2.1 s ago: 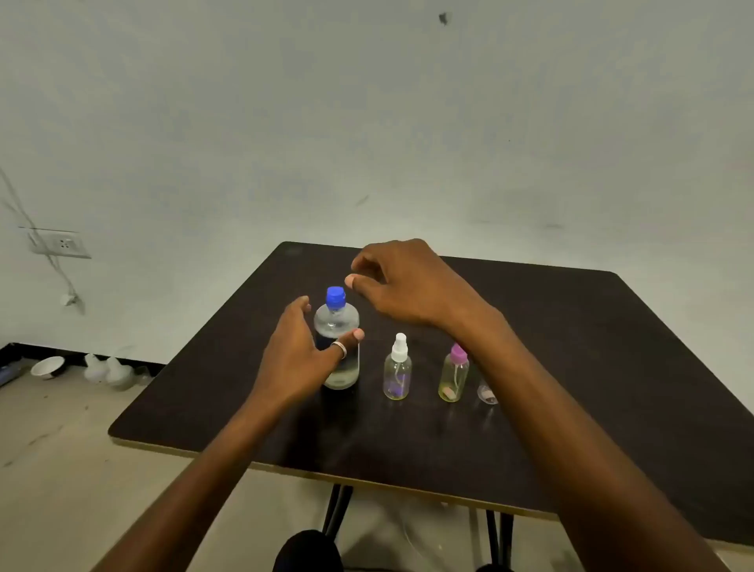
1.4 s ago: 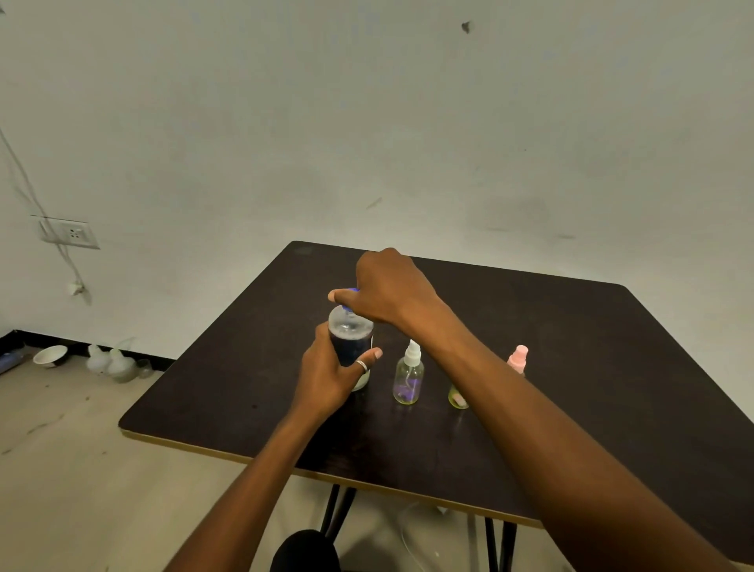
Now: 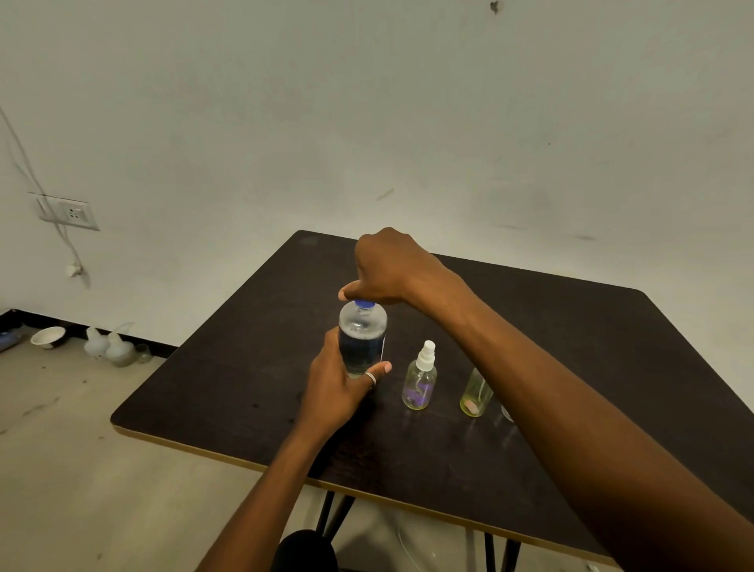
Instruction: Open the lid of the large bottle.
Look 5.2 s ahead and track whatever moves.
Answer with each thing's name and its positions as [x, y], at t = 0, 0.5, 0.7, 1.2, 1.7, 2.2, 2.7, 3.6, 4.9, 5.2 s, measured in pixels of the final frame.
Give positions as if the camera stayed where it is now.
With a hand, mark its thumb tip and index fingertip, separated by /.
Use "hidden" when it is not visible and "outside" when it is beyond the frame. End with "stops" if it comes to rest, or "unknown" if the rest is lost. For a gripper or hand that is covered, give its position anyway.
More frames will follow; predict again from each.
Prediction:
blue screw cap: [365, 302] [363, 294] [365, 302] [361, 291] [365, 301] [361, 295] [364, 302] [366, 303] [381, 270] [382, 286]
right hand: [341, 293]/[375, 285] [361, 308]/[351, 293] [330, 291]/[363, 286] [359, 301]/[358, 296] [342, 280]/[378, 278] [364, 301]/[353, 294] [342, 286]/[375, 281] [351, 298]/[365, 291] [385, 277]/[373, 268] [383, 312]/[378, 308]

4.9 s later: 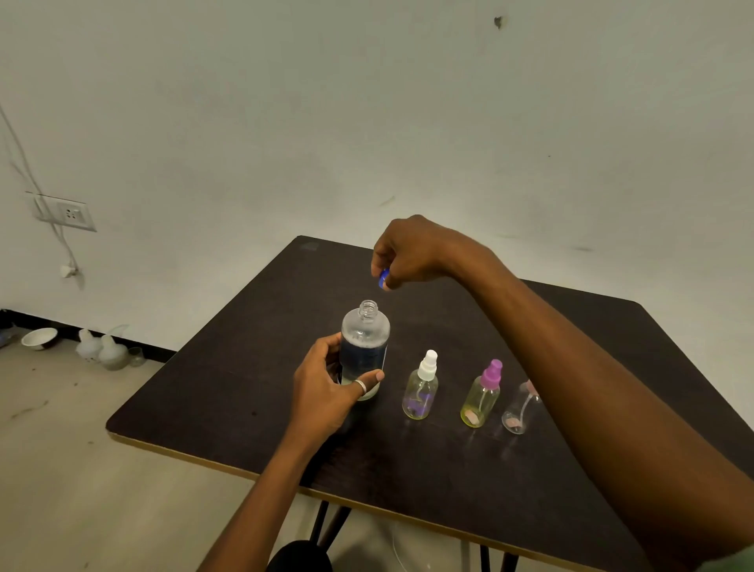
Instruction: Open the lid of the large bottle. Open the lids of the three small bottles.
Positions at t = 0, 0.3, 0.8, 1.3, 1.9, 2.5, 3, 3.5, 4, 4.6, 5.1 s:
blue screw cap: [384, 278] [385, 295] [386, 322] [387, 344] stops
left hand: [381, 377]/[351, 335] [381, 378]/[350, 335] [380, 378]/[350, 335] [381, 379]/[350, 334] [394, 391]/[343, 342] [449, 402]/[406, 370] [444, 401]/[425, 383] stops
right hand: [388, 286]/[376, 277] [384, 320]/[379, 316] [377, 335]/[374, 325] [415, 313]/[402, 302] [452, 328]/[442, 317] [410, 354]/[447, 359] [419, 363]/[437, 359] [437, 368]/[428, 366] [419, 358]/[439, 356] [417, 356]/[430, 357] [431, 368]/[427, 362]

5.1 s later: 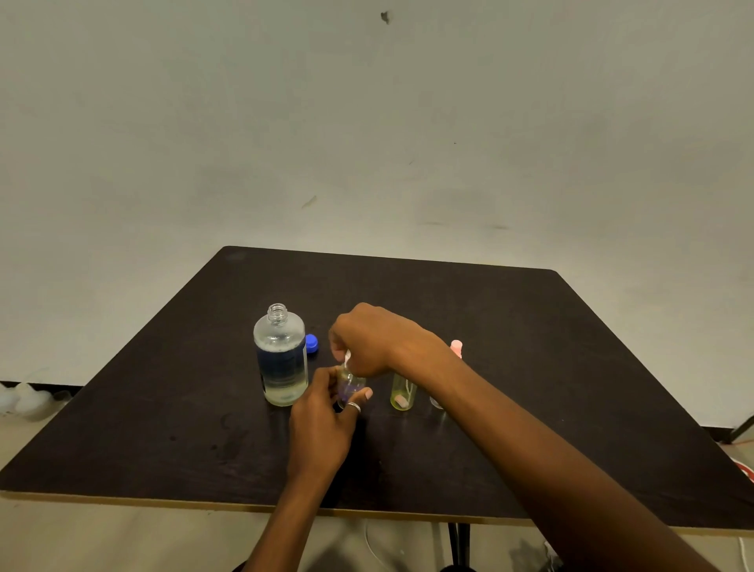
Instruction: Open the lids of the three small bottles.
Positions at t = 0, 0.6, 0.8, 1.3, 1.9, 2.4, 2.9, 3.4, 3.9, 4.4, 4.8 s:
white spray top with tube: [348, 357] [345, 361] [344, 363] [344, 336] [345, 295] [348, 328] [344, 346] [329, 352] stops
left hand: [369, 390]/[349, 374] [369, 391]/[349, 375] [369, 390]/[349, 376] [369, 391]/[348, 378] [369, 391]/[348, 372] [369, 390]/[347, 370] [369, 389]/[346, 370] [368, 389]/[344, 368] [372, 394]/[341, 364] [373, 393]/[346, 368] [379, 404]/[336, 371]
right hand: [348, 361]/[345, 356] [343, 360]/[344, 353] [346, 367]/[341, 361] [338, 358]/[342, 348] [366, 276]/[358, 278] [355, 317]/[355, 315] [348, 337]/[352, 329] [343, 317]/[355, 310] [374, 311]/[402, 312] [379, 336]/[406, 339] [390, 364]/[409, 356]

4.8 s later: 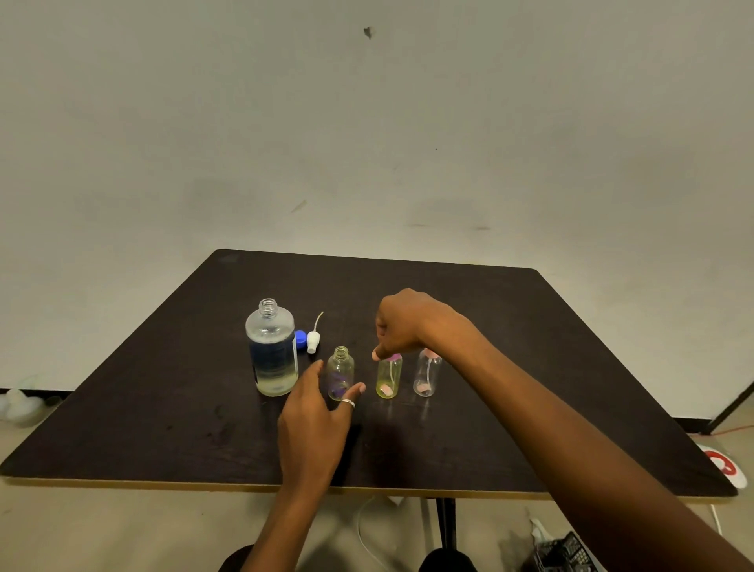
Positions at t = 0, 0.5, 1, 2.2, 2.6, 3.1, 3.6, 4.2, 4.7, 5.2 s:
purple spray top with tube: [395, 356] hidden hidden [391, 351] [390, 347] [389, 341] [388, 341] [387, 340] [388, 342] [390, 335]
left hand: [363, 390]/[323, 362] [415, 388]/[378, 355] [400, 387]/[389, 367] [395, 389]/[390, 370] [395, 389]/[388, 370] [396, 389]/[389, 372] [397, 388]/[388, 369] [398, 395]/[388, 369] [401, 389]/[389, 369] [399, 389]/[389, 368]
right hand: [374, 353]/[391, 346] [382, 352]/[393, 344] [377, 351]/[402, 346] [394, 352]/[382, 361] [379, 355]/[397, 347] [375, 354]/[389, 345] [381, 352]/[390, 349] [381, 353]/[389, 347] [398, 347]/[396, 353] [399, 332]/[394, 341]

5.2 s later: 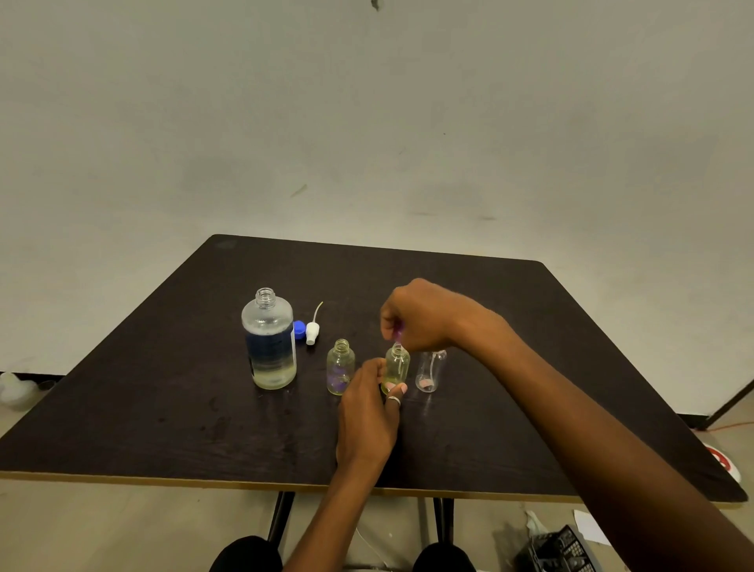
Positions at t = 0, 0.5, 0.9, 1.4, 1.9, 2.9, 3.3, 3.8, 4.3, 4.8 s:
purple spray top with tube: [398, 334] [371, 280] [353, 321] [349, 331] [338, 343] stops
light pink spray top with tube: hidden [438, 334] [438, 334] [438, 334] [440, 337] [442, 342] [443, 346] [447, 340] [445, 348] [446, 337]
left hand: [401, 384]/[391, 362] [402, 384]/[393, 362] [401, 383]/[390, 359] [400, 383]/[387, 356] [402, 383]/[387, 357] [409, 402]/[388, 376] [467, 393]/[441, 352] [444, 384]/[440, 363] stops
right hand: [403, 326]/[398, 335] [389, 282]/[389, 281] [373, 318]/[376, 326] [365, 327]/[372, 334] [360, 308]/[377, 309] [444, 344]/[443, 345] [433, 354]/[446, 346] [425, 346]/[453, 348] [446, 352]/[437, 357] [428, 341]/[448, 342]

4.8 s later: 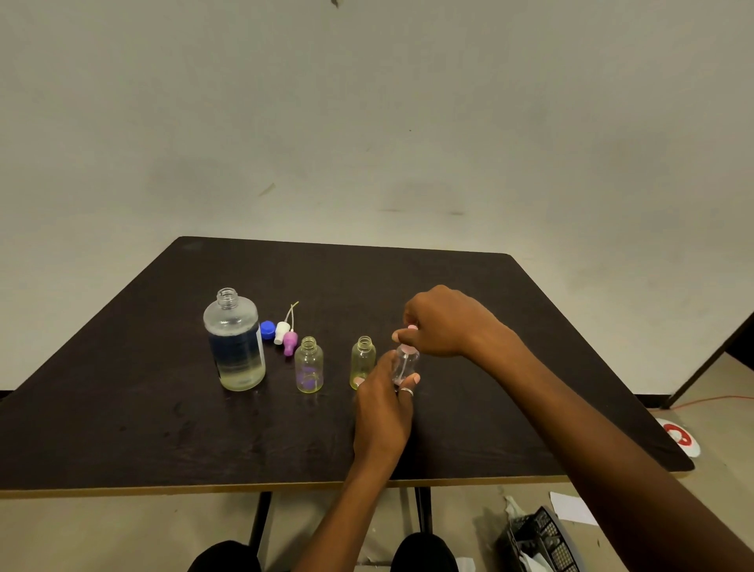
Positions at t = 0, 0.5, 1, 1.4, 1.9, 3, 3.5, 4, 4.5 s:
light pink spray top with tube: [411, 329] [411, 337] [413, 333] [412, 332] hidden [387, 334] [382, 337] [376, 336] [373, 333]
right hand: [394, 334]/[414, 335] [417, 340]/[406, 344] [404, 340]/[413, 340] [396, 336]/[410, 336] [413, 328]/[420, 326] [379, 325]/[390, 322] [372, 326]/[388, 324] [367, 321]/[386, 326] [375, 303]/[399, 321]

